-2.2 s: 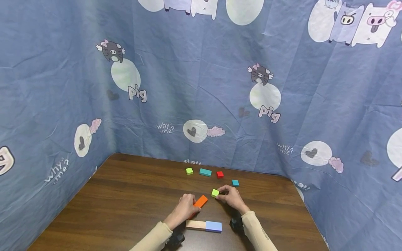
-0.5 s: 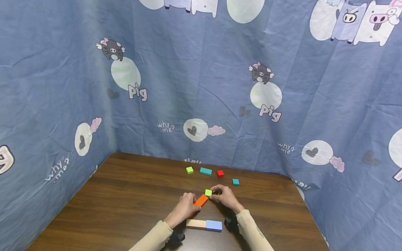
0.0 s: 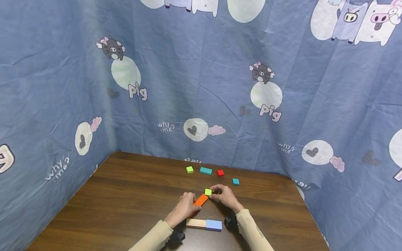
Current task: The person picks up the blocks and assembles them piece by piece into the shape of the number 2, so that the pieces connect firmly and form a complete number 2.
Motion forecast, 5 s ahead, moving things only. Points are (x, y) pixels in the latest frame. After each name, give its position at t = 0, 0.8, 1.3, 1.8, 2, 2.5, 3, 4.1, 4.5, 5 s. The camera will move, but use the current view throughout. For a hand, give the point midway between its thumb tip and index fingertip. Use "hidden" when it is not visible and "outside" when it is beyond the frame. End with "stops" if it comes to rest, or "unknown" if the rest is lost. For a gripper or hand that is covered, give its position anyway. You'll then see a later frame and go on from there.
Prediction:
right hand: (204, 192) (205, 193) (210, 192) (215, 191) (219, 190) (226, 187) (231, 183) (233, 176) (233, 178) (232, 180)

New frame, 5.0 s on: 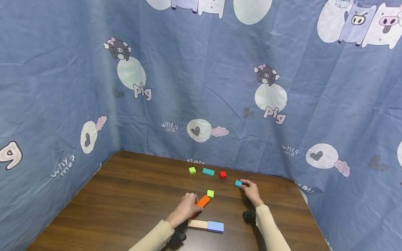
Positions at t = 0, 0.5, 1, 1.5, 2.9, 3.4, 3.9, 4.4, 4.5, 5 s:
teal square block: (239, 183) (238, 184) (234, 185) (231, 186) (218, 186) (215, 186) (214, 186) (213, 186) stops
right hand: (234, 182) (233, 183) (230, 184) (226, 185) (214, 185) (211, 184) (211, 184) (209, 185) stops

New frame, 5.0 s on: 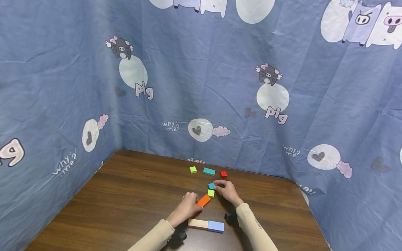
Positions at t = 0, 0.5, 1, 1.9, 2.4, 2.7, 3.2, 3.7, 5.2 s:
right hand: (208, 184) (208, 184) (207, 185) (208, 184) (211, 183) (215, 182) (219, 180) (222, 178) (219, 175)

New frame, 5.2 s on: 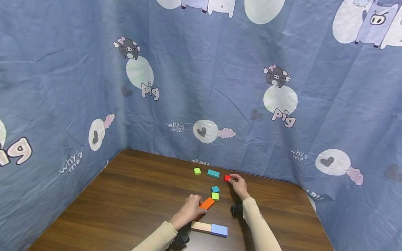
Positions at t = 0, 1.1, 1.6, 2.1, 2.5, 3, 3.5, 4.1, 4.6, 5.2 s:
red square block: (227, 178) (223, 180) (220, 181) (217, 182) (215, 182) (213, 182) stops
right hand: (223, 177) (219, 179) (216, 180) (213, 180) (212, 180) (210, 179) (209, 180) (208, 181) (210, 178) (212, 183)

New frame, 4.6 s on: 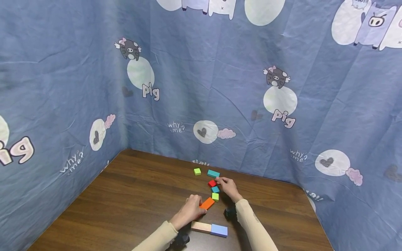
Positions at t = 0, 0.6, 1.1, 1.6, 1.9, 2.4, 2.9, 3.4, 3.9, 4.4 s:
left hand: (199, 208) (198, 207) (200, 207) (191, 193) (195, 182) (201, 170) (204, 170) (204, 171) (200, 172) (197, 173)
right hand: (210, 178) (212, 184) (210, 186) stops

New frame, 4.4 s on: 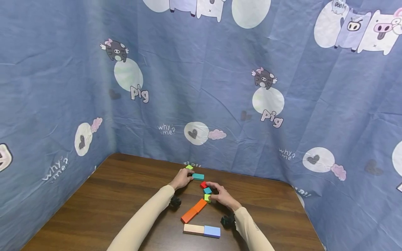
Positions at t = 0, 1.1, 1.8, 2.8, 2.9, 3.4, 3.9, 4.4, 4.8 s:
left hand: (189, 175) (184, 178) (185, 179) (185, 177) (185, 177) (180, 172) (183, 168) stops

